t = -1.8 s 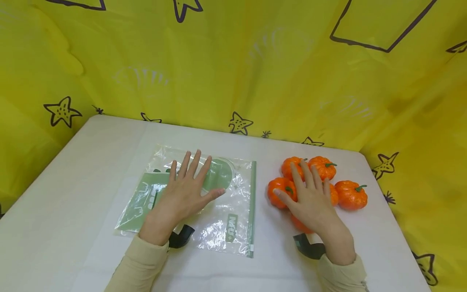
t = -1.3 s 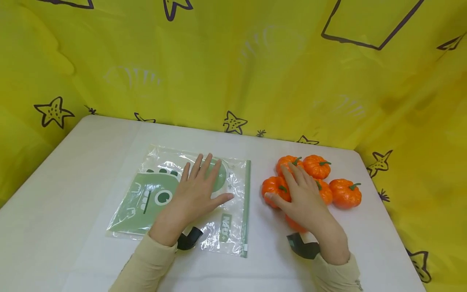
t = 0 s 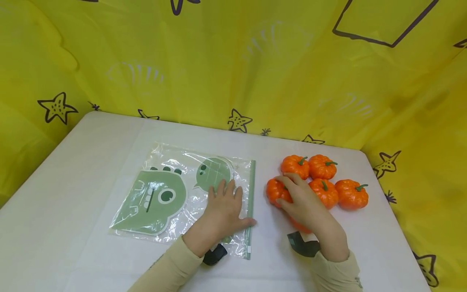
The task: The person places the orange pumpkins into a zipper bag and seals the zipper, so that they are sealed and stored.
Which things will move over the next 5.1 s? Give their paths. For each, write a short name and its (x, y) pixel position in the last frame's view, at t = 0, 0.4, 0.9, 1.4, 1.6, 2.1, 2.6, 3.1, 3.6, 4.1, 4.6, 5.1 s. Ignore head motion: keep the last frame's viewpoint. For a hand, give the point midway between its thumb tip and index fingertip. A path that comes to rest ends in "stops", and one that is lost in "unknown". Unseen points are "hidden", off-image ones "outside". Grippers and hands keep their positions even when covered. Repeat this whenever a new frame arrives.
clear zipper bag with green dinosaur print: (189, 200) (189, 200) (189, 198) (191, 194) (190, 196) (190, 195) (193, 194) (193, 193) (196, 196) (195, 195) (197, 194) (198, 192)
small orange pumpkin: (279, 191) (278, 191) (277, 190) (272, 189) (269, 187) (265, 193) (262, 187) (262, 187) (258, 184) (255, 184) (252, 183) (250, 183)
right hand: (280, 191) (280, 191) (278, 191) (274, 189) (271, 188) (266, 192) stops

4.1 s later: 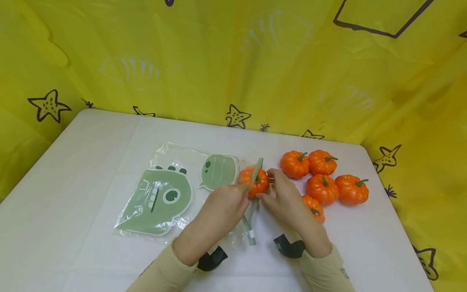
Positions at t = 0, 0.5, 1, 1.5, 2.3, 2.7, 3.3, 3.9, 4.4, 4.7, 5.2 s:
small orange pumpkin: (254, 182) (251, 180) (248, 181) (242, 178) (237, 178) stops
small orange pumpkin: (312, 210) (312, 210) (312, 210) (312, 210) (312, 210) (301, 215) (295, 208) (287, 201) (283, 196) (282, 197) (275, 190)
right hand: (264, 185) (263, 186) (263, 187) (261, 189) (286, 190) (289, 202) (288, 191) (285, 197) (284, 191) (286, 193) (280, 188)

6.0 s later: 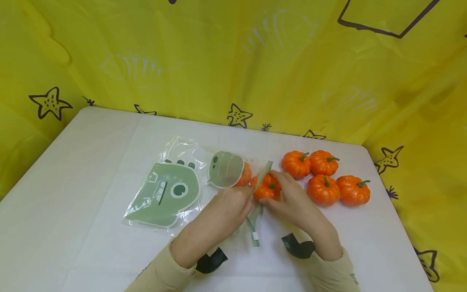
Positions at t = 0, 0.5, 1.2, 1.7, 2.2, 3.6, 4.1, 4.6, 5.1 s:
small orange pumpkin: (266, 188) (265, 188) (258, 184) (255, 186) (250, 184) (236, 173) stops
left hand: (253, 203) (250, 205) (248, 202) (251, 205) (252, 206) (254, 205) (251, 206) (251, 205) (246, 209)
right hand: (269, 188) (269, 187) (271, 182) (271, 196) (267, 202) (264, 194) (294, 183) (307, 184) (310, 187)

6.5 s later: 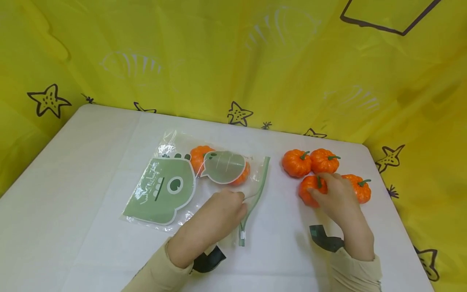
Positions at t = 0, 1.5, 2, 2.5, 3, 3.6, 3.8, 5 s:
clear zipper bag with green dinosaur print: (198, 185) (198, 184) (198, 183) (198, 183) (197, 184) (196, 184) (196, 185) (195, 194)
small orange pumpkin: (203, 161) (203, 161) (203, 161) (203, 161) (203, 161) (203, 161) (203, 161) (175, 169)
small orange pumpkin: (236, 172) (236, 172) (236, 172) (236, 172) (236, 172) (236, 172) (236, 172) (206, 167)
small orange pumpkin: (314, 191) (270, 186) (261, 188) (264, 184) (257, 182) (251, 181) (249, 181) (239, 175)
left hand: (241, 212) (249, 196) (249, 189) (250, 193) (251, 193) (251, 195) (255, 195) (258, 197)
right hand: (316, 184) (272, 186) (265, 187) (270, 185) (265, 184) (263, 185) (261, 186) (258, 191)

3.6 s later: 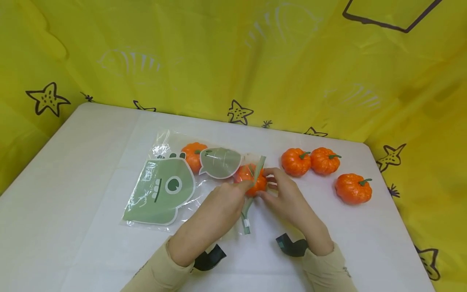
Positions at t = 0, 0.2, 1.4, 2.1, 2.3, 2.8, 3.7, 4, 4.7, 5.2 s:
clear zipper bag with green dinosaur print: (196, 183) (196, 185) (195, 193) (200, 191) (201, 191) (194, 187) (193, 187) (193, 187) (197, 183) (201, 178)
small orange pumpkin: (195, 157) (195, 157) (174, 169) (174, 168) (176, 169) (175, 160) (177, 154) stops
small orange pumpkin: (236, 169) (236, 169) (206, 167) (206, 168) (206, 168) (203, 165) (206, 158) stops
small orange pumpkin: (251, 180) (250, 181) (239, 175) (238, 177) (239, 177) (235, 176) (238, 172) stops
left hand: (252, 195) (256, 195) (258, 196) (262, 194) (263, 194) (254, 195) (248, 198) (247, 202) (245, 204) (247, 198)
right hand: (263, 184) (262, 185) (259, 190) (259, 201) (259, 200) (257, 208) (256, 204) (271, 188) (303, 160) (297, 163)

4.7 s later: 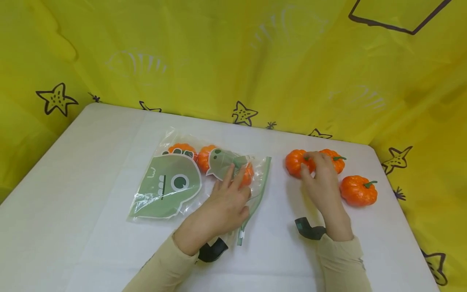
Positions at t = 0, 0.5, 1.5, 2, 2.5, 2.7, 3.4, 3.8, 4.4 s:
clear zipper bag with green dinosaur print: (201, 183) (206, 178) (204, 179) (203, 179) (202, 177) (200, 174) (196, 170) stops
small orange pumpkin: (182, 155) (182, 155) (182, 155) (182, 155) (188, 147) (186, 145) (181, 141) stops
small orange pumpkin: (209, 159) (209, 159) (209, 159) (209, 159) (214, 153) (212, 151) (208, 148) stops
small orange pumpkin: (241, 174) (241, 174) (241, 174) (241, 174) (244, 166) (241, 163) (236, 158) stops
small orange pumpkin: (298, 164) (297, 165) (292, 174) (290, 173) (284, 176) (277, 179) (262, 189) (260, 195) (258, 190)
left hand: (249, 205) (251, 198) (253, 203) (252, 209) (249, 198) (249, 193) (250, 182) stops
right hand: (307, 161) (301, 164) (296, 172) (294, 172) (289, 174) (282, 179) (266, 189) (260, 195) (259, 186)

